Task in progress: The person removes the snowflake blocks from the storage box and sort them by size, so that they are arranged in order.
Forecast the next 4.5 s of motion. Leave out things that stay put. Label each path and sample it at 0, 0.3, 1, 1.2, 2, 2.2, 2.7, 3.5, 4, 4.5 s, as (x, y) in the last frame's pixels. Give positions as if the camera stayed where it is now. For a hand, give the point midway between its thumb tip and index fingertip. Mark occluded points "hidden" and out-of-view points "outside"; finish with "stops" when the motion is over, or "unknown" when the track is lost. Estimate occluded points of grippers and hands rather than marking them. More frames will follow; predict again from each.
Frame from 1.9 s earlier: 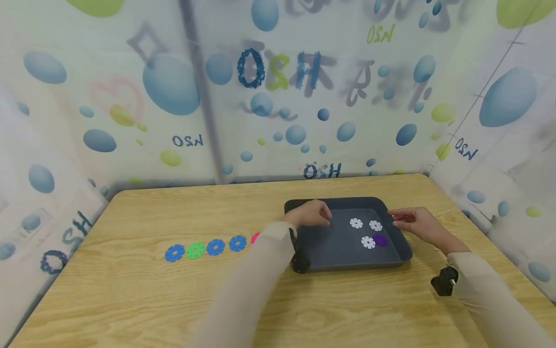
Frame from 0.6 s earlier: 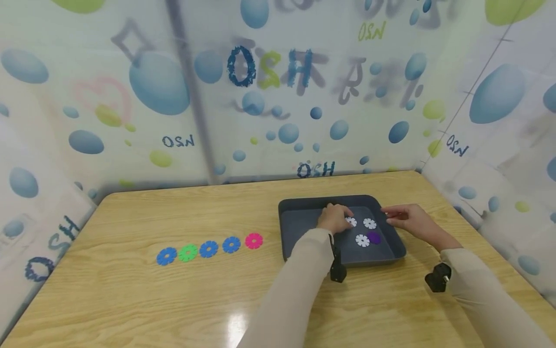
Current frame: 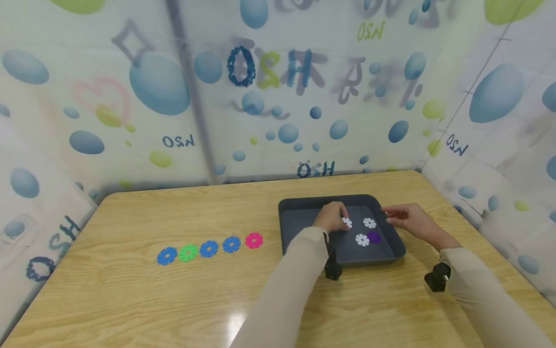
white snowflake block: (347, 223) (345, 224) (331, 218) (322, 215) (278, 220) (265, 222) (211, 233) (142, 257) stops
left hand: (343, 225) (341, 223) (327, 215) (318, 212) (274, 216) (261, 218) (206, 229) (138, 254) (141, 255) (167, 231)

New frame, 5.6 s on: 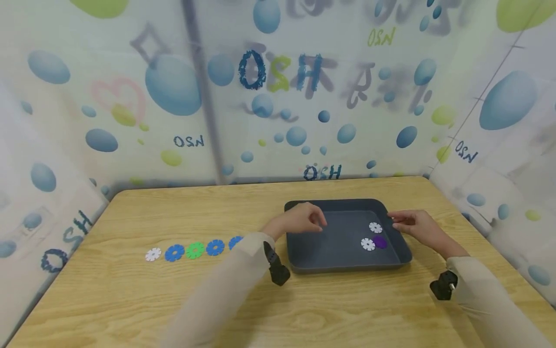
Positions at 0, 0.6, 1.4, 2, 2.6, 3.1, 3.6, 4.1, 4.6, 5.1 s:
white snowflake block: (368, 245) (368, 245) (368, 245) (368, 245) (364, 244) (353, 237) (324, 227) (279, 225) (212, 227) (154, 244)
left hand: (318, 228) (357, 238) (366, 243) (365, 245) (363, 244) (349, 233) (321, 222) (274, 220) (207, 221) (148, 239)

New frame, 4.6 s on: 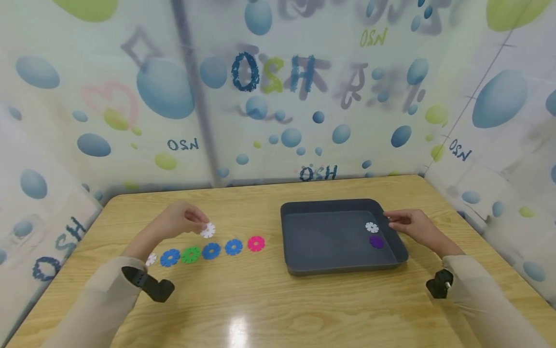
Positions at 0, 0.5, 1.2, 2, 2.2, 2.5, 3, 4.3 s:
white snowflake block: (207, 230) (148, 249) (129, 261) stops
left hand: (202, 225) (142, 244) (124, 258) (125, 256) (138, 245) (180, 230) (255, 221) (369, 244)

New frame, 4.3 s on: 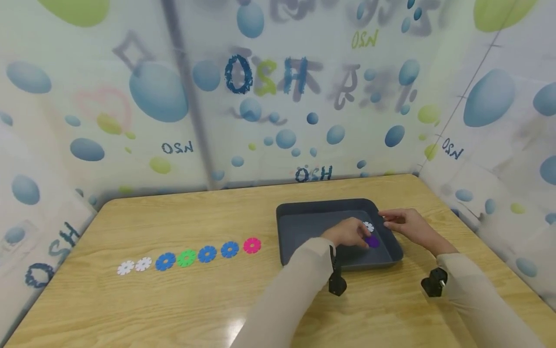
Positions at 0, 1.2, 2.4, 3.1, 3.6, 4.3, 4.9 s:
purple snowflake block: (372, 242) (371, 242) (325, 219) (241, 222) (169, 238) (102, 266) (104, 270)
left hand: (364, 244) (367, 243) (319, 216) (234, 220) (163, 236) (96, 261) (97, 266)

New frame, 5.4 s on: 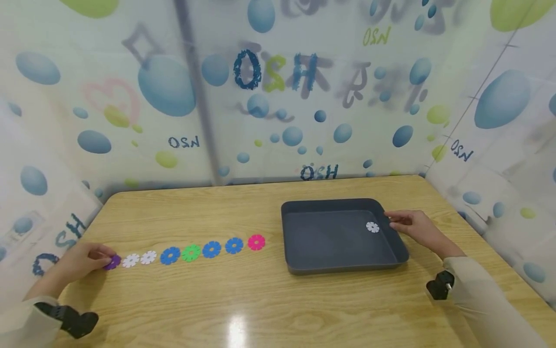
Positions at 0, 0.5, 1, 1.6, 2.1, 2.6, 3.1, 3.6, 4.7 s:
white snowflake block: (372, 227) (372, 227) (372, 227) (372, 227) (372, 227) (372, 227) (373, 229) (373, 233) (330, 217)

